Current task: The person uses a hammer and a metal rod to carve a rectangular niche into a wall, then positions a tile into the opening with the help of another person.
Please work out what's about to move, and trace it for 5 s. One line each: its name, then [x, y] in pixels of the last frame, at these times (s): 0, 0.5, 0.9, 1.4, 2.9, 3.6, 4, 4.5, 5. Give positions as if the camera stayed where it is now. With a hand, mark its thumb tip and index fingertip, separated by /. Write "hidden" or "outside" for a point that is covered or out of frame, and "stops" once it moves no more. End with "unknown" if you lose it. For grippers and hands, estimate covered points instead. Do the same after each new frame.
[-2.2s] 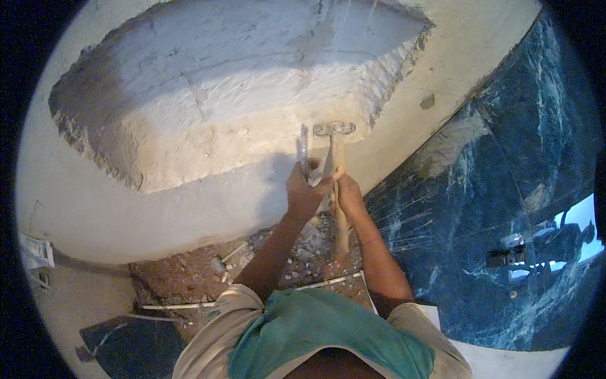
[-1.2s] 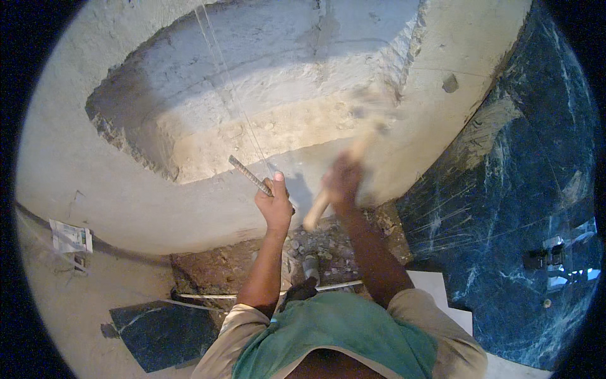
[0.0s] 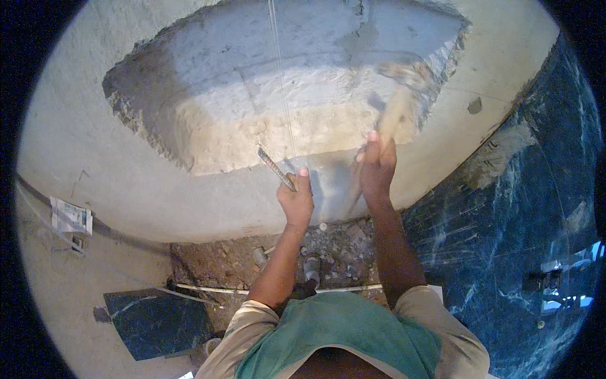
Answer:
wooden-handled hammer: [390, 118] [368, 147] [408, 137] [376, 145] [414, 132] [398, 166] [411, 161] [372, 168] [383, 274]
ribbed metal rod: [281, 175] [288, 171] [285, 176] [294, 173] [292, 172] [299, 175] [306, 166] [280, 182] [363, 245]
left hand: [302, 170]/[303, 189] [310, 168]/[309, 187] [306, 169]/[305, 188] [316, 166]/[313, 186] [312, 164]/[311, 185] [320, 164]/[319, 183] [327, 164]/[325, 182] [299, 183]/[304, 180] [374, 252]/[389, 264]
right hand: [371, 134]/[367, 142] [350, 162]/[348, 168] [383, 140]/[382, 148] [354, 147]/[357, 148] [395, 151]/[403, 158] [388, 173]/[398, 176] [402, 170]/[411, 175] [368, 179]/[371, 189] [399, 280]/[391, 291]

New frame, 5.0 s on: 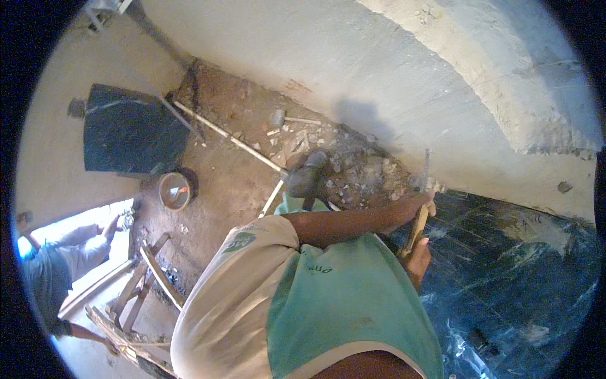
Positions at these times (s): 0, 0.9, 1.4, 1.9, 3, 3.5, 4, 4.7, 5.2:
wooden-handled hammer: [419, 221] [257, 143] [174, 126] [181, 106] [176, 110] [171, 117] [160, 120] [162, 108] [176, 99]
ribbed metal rod: [425, 182] [419, 191] [500, 147] [495, 122] [419, 75] [361, 22] [352, 16] [445, 75] [416, 37]
left hand: [433, 196]/[430, 217] [249, 103]/[258, 109] [167, 100]/[165, 94] [189, 81]/[195, 83] [179, 84]/[186, 88] [171, 90]/[181, 90] [163, 91]/[171, 91] [177, 77]/[180, 80] [206, 70]/[204, 76]
right hand: [429, 238]/[408, 241] [408, 202]/[409, 201] [495, 162]/[498, 163] [484, 138]/[484, 137] [403, 104]/[415, 100] [362, 46]/[368, 45] [351, 37]/[360, 38] [422, 83]/[426, 85] [398, 45]/[399, 51]

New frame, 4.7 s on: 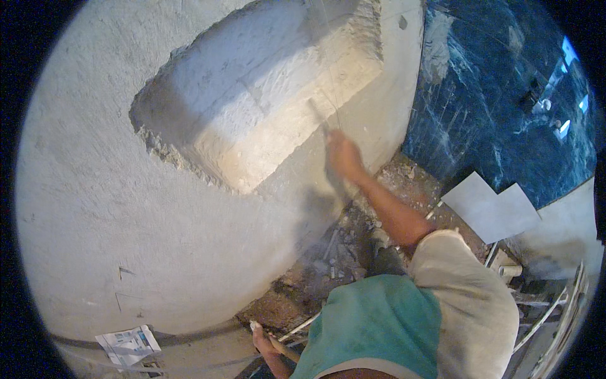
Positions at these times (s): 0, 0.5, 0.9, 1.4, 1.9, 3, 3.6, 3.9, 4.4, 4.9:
wooden-handled hammer: [278, 346] [280, 330] [289, 337] [292, 336] [298, 313] [312, 248] [350, 135] [294, 172] [282, 167] [293, 147]
ribbed metal rod: [322, 121] [289, 135] [304, 115] [383, 128] [326, 114] [284, 237] [101, 229] [105, 194] stops
left hand: [258, 325]/[261, 325] [267, 300]/[271, 303] [276, 311]/[279, 312] [283, 311]/[286, 314] [303, 296]/[300, 296] [284, 224]/[296, 216] [85, 213]/[100, 188] [91, 182]/[101, 166] [96, 182]/[99, 169] [98, 180]/[98, 164]
right hand: [328, 142]/[328, 138] [295, 151]/[298, 152] [307, 136]/[308, 137] [382, 136]/[379, 131] [350, 113]/[348, 115] [325, 281]/[321, 254] [340, 186]/[336, 186] [298, 188]/[303, 195] [290, 179]/[293, 189] [296, 164]/[301, 176]

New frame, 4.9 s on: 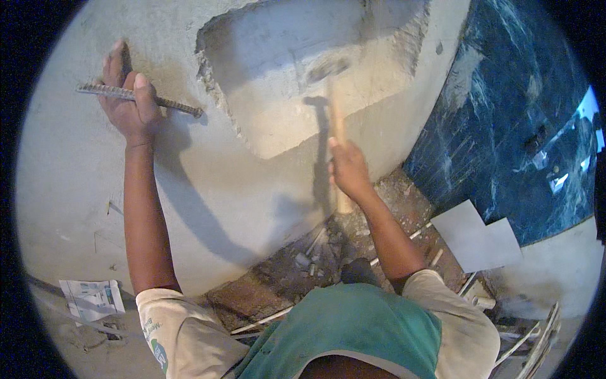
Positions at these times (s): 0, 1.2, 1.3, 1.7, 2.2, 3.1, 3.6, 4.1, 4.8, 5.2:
wooden-handled hammer: [338, 123] [300, 163] [307, 145] [302, 158] [321, 141] [329, 155] [324, 158] [282, 168] [332, 189] [391, 275]
ribbed metal rod: [140, 98] [154, 82] [146, 88] [152, 88] [145, 91] [162, 73] [175, 67] [172, 71] [148, 98] [279, 86]
left hand: [145, 74]/[145, 65] [153, 62]/[135, 47] [148, 62]/[136, 51] [151, 65]/[138, 51] [152, 69]/[145, 58] [167, 58]/[160, 52] [179, 53]/[162, 37] [175, 57]/[159, 36] [151, 76]/[152, 58] [306, 272]/[306, 280]
right hand: [338, 139]/[336, 153] [298, 178]/[305, 188] [303, 169]/[310, 177] [309, 188]/[322, 183] [317, 169]/[320, 180] [309, 181]/[308, 191] [299, 174]/[298, 186] [288, 176]/[286, 188] [327, 221]/[327, 227] [383, 293]/[381, 299]

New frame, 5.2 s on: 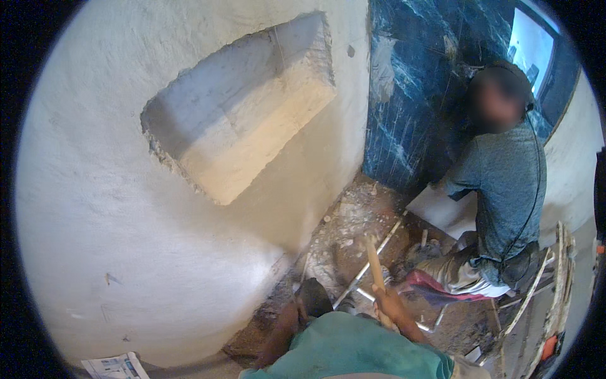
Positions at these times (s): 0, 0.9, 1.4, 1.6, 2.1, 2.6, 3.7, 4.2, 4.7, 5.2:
wooden-handled hammer: [376, 270] [389, 297] [403, 283] [401, 290] [391, 309] [392, 291] [378, 311] [368, 319] [368, 309] [369, 306]
ribbed metal rod: [211, 143] [320, 119] [361, 197] [303, 231] [291, 134] [249, 199] [294, 117] [295, 99] [262, 116] [261, 120]
left hand: [298, 297]/[301, 304] [329, 127]/[337, 128] [357, 211]/[360, 218] [299, 214]/[308, 222] [292, 134]/[294, 138] [255, 209]/[264, 218] [301, 127]/[298, 125] [303, 109]/[300, 111] [271, 124]/[271, 129] [266, 129]/[267, 137]
right hand: [375, 288]/[376, 295] [379, 318]/[376, 329] [395, 303]/[394, 312] [394, 308]/[393, 316] [384, 324]/[386, 337] [388, 306]/[389, 317] [338, 170]/[339, 166] [318, 135]/[318, 132] [310, 131]/[310, 129] [311, 134]/[305, 132]

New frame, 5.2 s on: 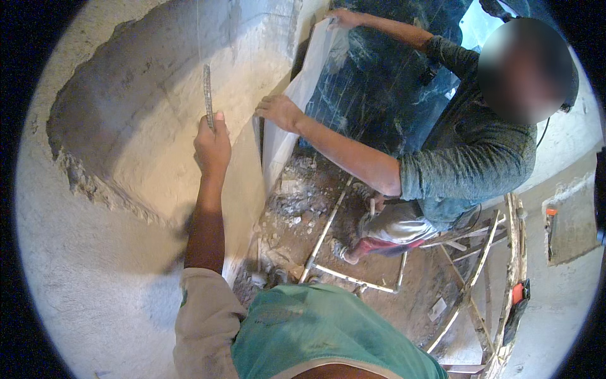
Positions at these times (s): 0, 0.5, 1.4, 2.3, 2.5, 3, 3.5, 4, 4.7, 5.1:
ribbed metal rod: [209, 104] [218, 100] [211, 113] [212, 122] [213, 124] [214, 125] [222, 122] [220, 121] [276, 231] [266, 219]
left hand: [218, 114]/[217, 124] [225, 109]/[223, 111] [222, 117]/[225, 126] [224, 125]/[228, 135] [225, 126]/[227, 137] [230, 128]/[230, 134] [234, 128]/[232, 129] [234, 125]/[229, 122] [279, 234]/[276, 233] [270, 226]/[266, 228]
right hand: [264, 116]/[257, 114] [261, 122]/[255, 120] [256, 130]/[252, 128] [257, 124]/[257, 122] [257, 123]/[257, 120] [255, 123]/[254, 120] [255, 120]/[254, 118] [259, 121]/[257, 120] [281, 167]/[283, 164] [313, 229]/[317, 229]

